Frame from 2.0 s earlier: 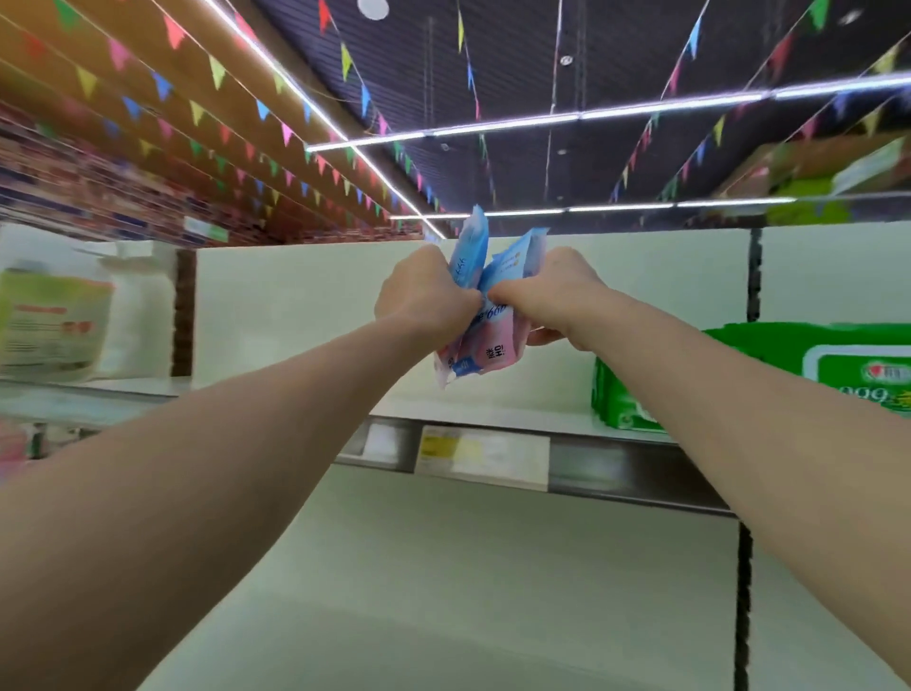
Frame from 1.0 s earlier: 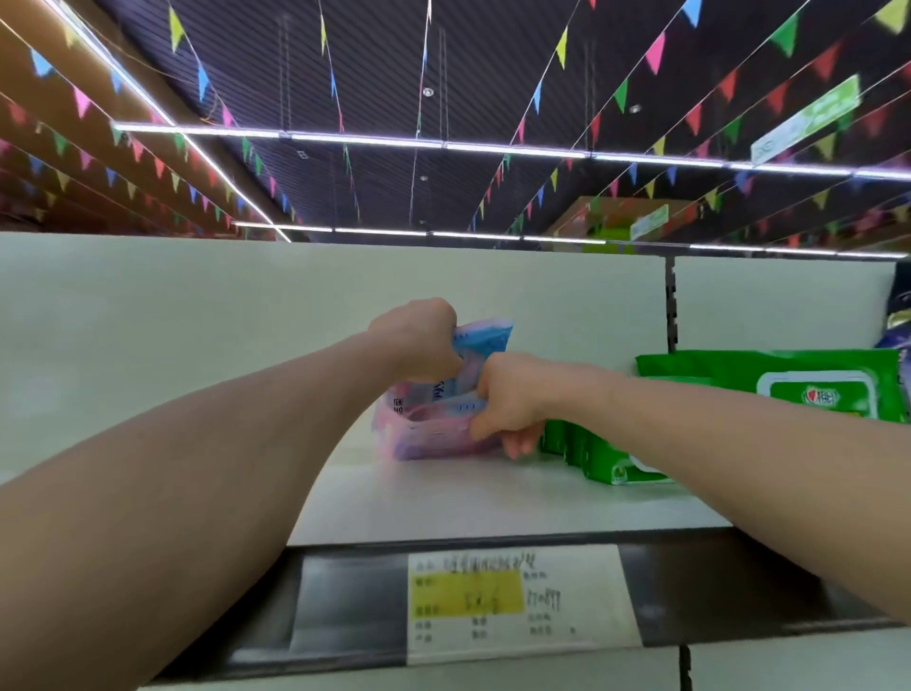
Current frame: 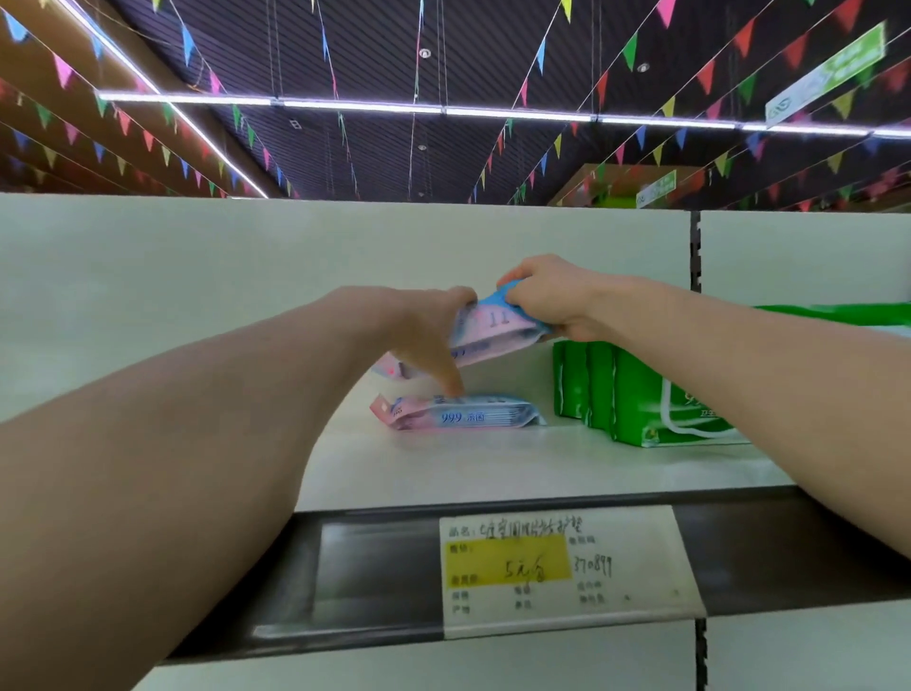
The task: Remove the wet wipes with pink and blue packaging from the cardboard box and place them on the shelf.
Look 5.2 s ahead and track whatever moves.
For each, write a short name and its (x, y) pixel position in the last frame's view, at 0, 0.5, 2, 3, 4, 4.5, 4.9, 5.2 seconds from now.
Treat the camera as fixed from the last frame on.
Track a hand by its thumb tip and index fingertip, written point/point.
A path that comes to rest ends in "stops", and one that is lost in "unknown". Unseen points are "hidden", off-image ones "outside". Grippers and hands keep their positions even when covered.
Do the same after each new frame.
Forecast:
pink and blue wet wipes pack: (458, 413) (458, 413) (461, 416) (459, 416) (612, 494) (612, 494) hidden hidden
pink and blue wet wipes pack: (470, 335) (459, 389) (460, 389) (457, 389) (617, 460) (617, 460) hidden hidden
left hand: (459, 391)/(470, 302) (444, 397)/(440, 362) (400, 410)/(421, 385) (402, 402)/(423, 388) (249, 353)/(239, 306) unknown
right hand: (517, 304)/(487, 302) (477, 373)/(482, 368) (488, 394)/(474, 372) (492, 377)/(479, 363) (305, 357)/(299, 335) unknown

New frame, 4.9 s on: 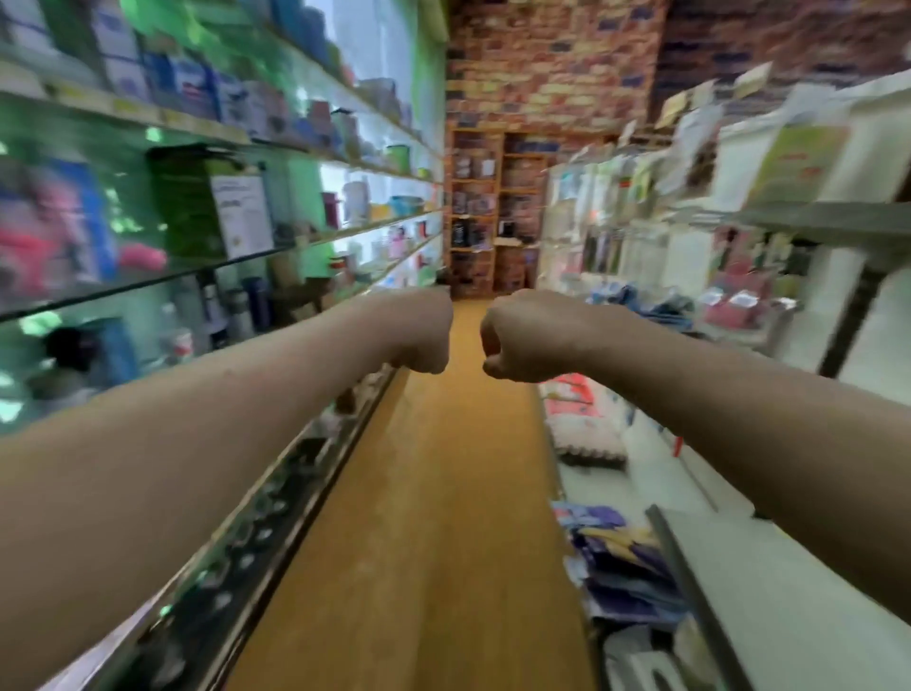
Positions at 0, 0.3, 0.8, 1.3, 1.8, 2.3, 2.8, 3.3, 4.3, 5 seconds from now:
pink and blue wet wipes pack: hidden hidden hidden hidden hidden outside outside outside (698, 245) outside
pink and blue wet wipes pack: hidden hidden outside outside outside outside outside outside (579, 243) outside
left hand: (431, 349)/(438, 332) (168, 539)/(188, 503) outside outside outside outside outside outside (571, 261)/(542, 233) outside
right hand: (483, 358)/(501, 360) (226, 540)/(244, 536) outside outside outside outside outside outside (697, 277)/(732, 284) outside

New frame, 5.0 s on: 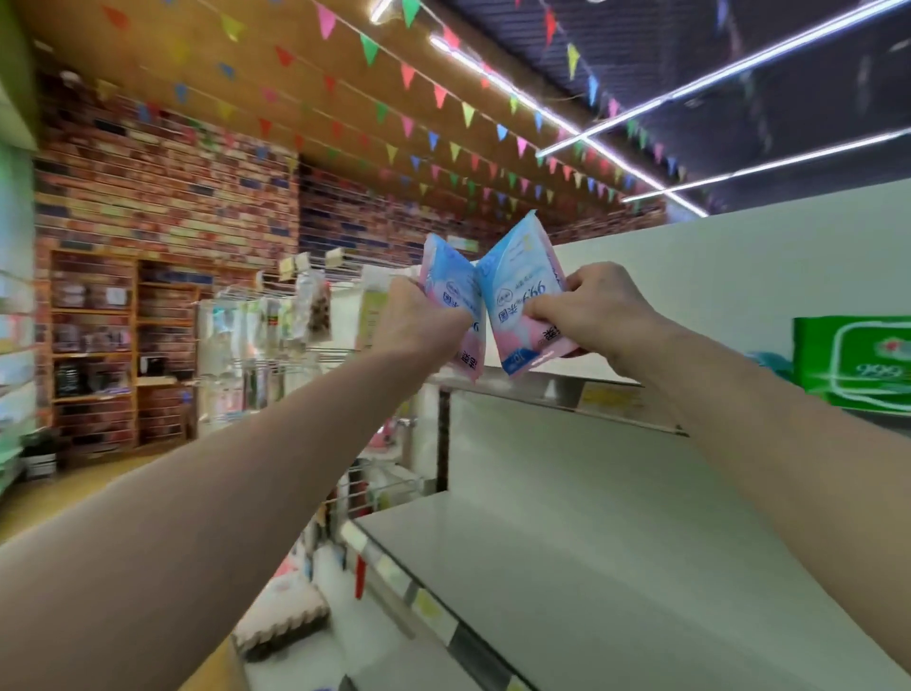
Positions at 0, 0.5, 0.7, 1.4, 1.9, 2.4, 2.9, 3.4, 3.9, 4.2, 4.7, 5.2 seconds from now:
pink and blue wet wipes pack: (524, 295) (593, 285) (624, 278) (684, 297) (666, 310) (670, 330) (679, 333) (693, 343) stops
pink and blue wet wipes pack: (453, 302) (548, 284) (578, 279) (624, 280) (648, 274) (670, 282) (682, 275) (692, 288) (678, 293) (688, 317) (699, 328) (704, 328)
left hand: (458, 319)/(436, 297) (557, 298)/(537, 283) (588, 294)/(572, 282) (623, 284)/(618, 283) (645, 277)/(641, 280) (665, 289)/(663, 290) (658, 278)/(686, 262) (668, 285)/(686, 282) (664, 290)/(656, 277) (670, 304)/(664, 291) (672, 341)/(685, 311) (665, 343)/(682, 320)
right hand: (524, 307)/(544, 305) (595, 289)/(617, 284) (624, 285)/(643, 277) (704, 279)/(703, 286) (694, 301)/(686, 307) (698, 311)/(703, 310) (677, 336)/(703, 328) (691, 292)/(700, 268) (687, 311)/(712, 253) (709, 324)/(712, 293) (709, 351)/(724, 312) (734, 366)/(731, 316)

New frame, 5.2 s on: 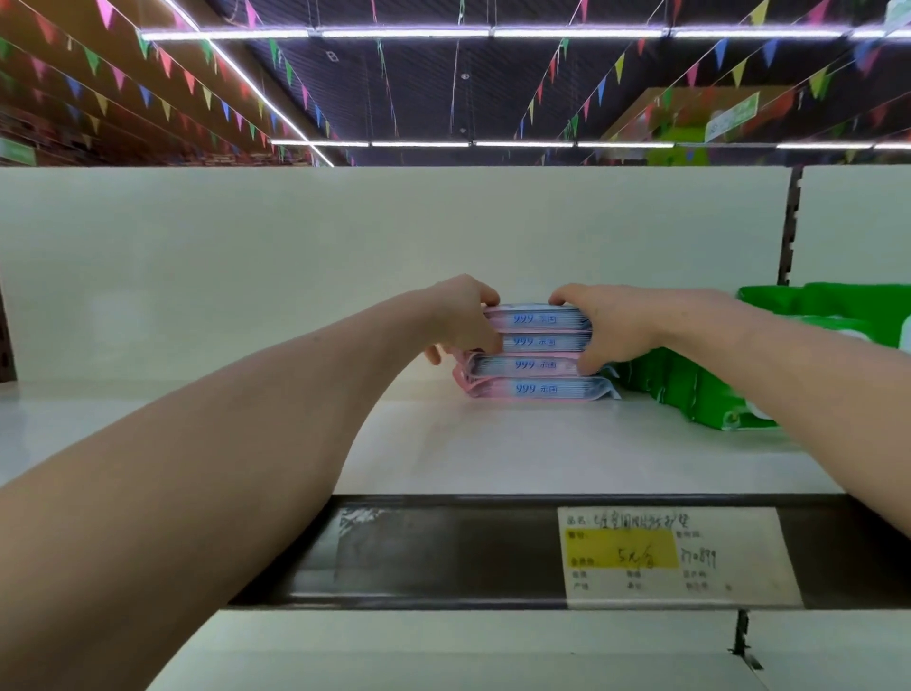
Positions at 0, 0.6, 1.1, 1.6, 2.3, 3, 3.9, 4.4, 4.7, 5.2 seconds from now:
left hand: (498, 344)/(497, 306) (473, 372)/(487, 334) (509, 352)/(508, 316) (396, 344)/(387, 283) unknown
right hand: (578, 369)/(550, 301) (596, 385)/(563, 311) (543, 352)/(527, 308) (437, 352)/(427, 306) unknown

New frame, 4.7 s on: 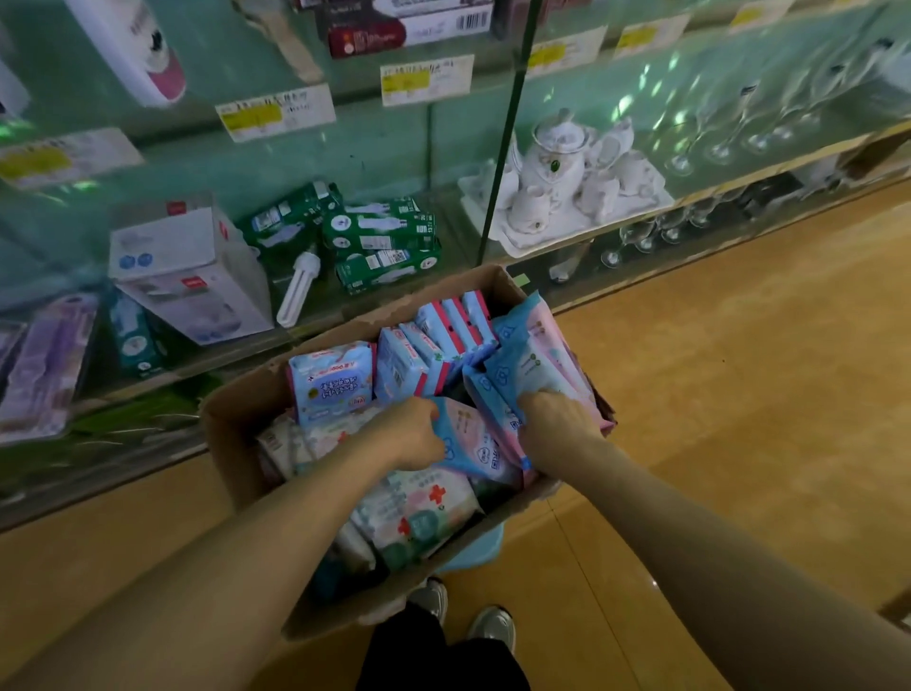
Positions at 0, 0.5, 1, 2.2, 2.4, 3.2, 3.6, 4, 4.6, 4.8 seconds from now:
pink and blue wet wipes pack: hidden hidden (546, 349) (669, 303) outside hidden hidden hidden hidden hidden
pink and blue wet wipes pack: (528, 373) (521, 377) (478, 387) (571, 293) (831, 234) hidden hidden hidden hidden hidden
left hand: (443, 446)/(433, 419) (471, 424)/(467, 419) (487, 382)/(482, 371) (588, 266)/(565, 251) (898, 190)/(841, 164) unknown
right hand: (526, 420)/(522, 401) (540, 402)/(552, 359) (498, 374)/(499, 376) (693, 326)/(702, 341) outside unknown

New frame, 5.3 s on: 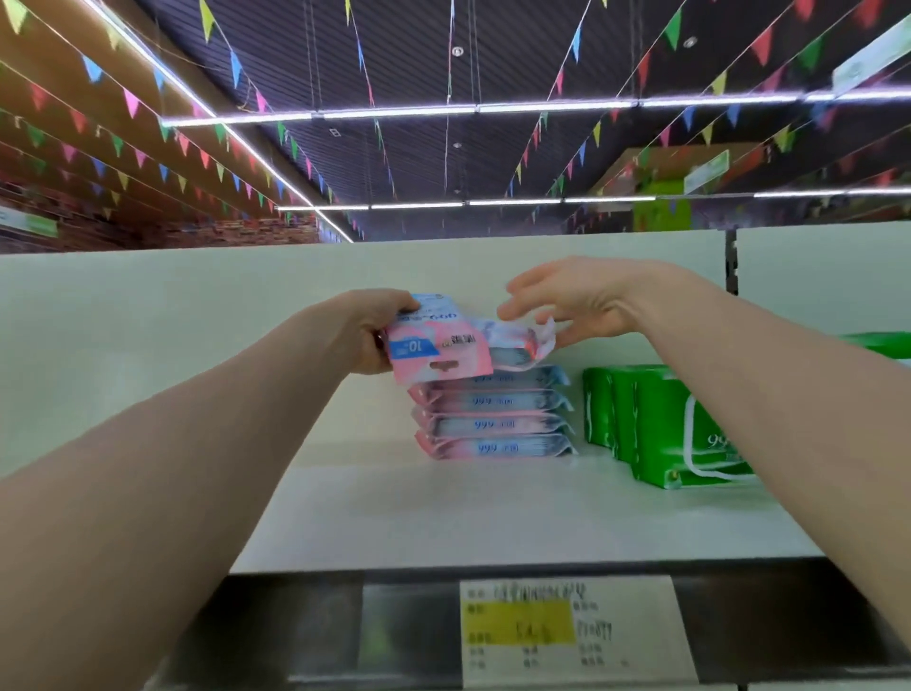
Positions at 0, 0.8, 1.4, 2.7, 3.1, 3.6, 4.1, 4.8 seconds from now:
pink and blue wet wipes pack: (512, 343) (489, 357) (478, 360) (478, 360) (478, 360) (491, 359) stops
pink and blue wet wipes pack: (437, 339) (399, 331) (445, 314) (464, 328) (479, 338) (490, 337) (493, 341) (485, 341)
left hand: (416, 314)/(419, 324) (399, 304)/(401, 306) (448, 276)/(459, 289) (435, 321)/(425, 316) (446, 357)/(445, 352) (442, 355)/(454, 325) (485, 387)/(484, 315) (473, 389)/(475, 320)
right hand: (500, 324)/(498, 307) (533, 345)/(506, 353) (457, 274)/(461, 286) (510, 326)/(514, 318) (516, 365)/(507, 344) (538, 362)/(530, 344) (506, 391)/(503, 323) (499, 387)/(489, 331)

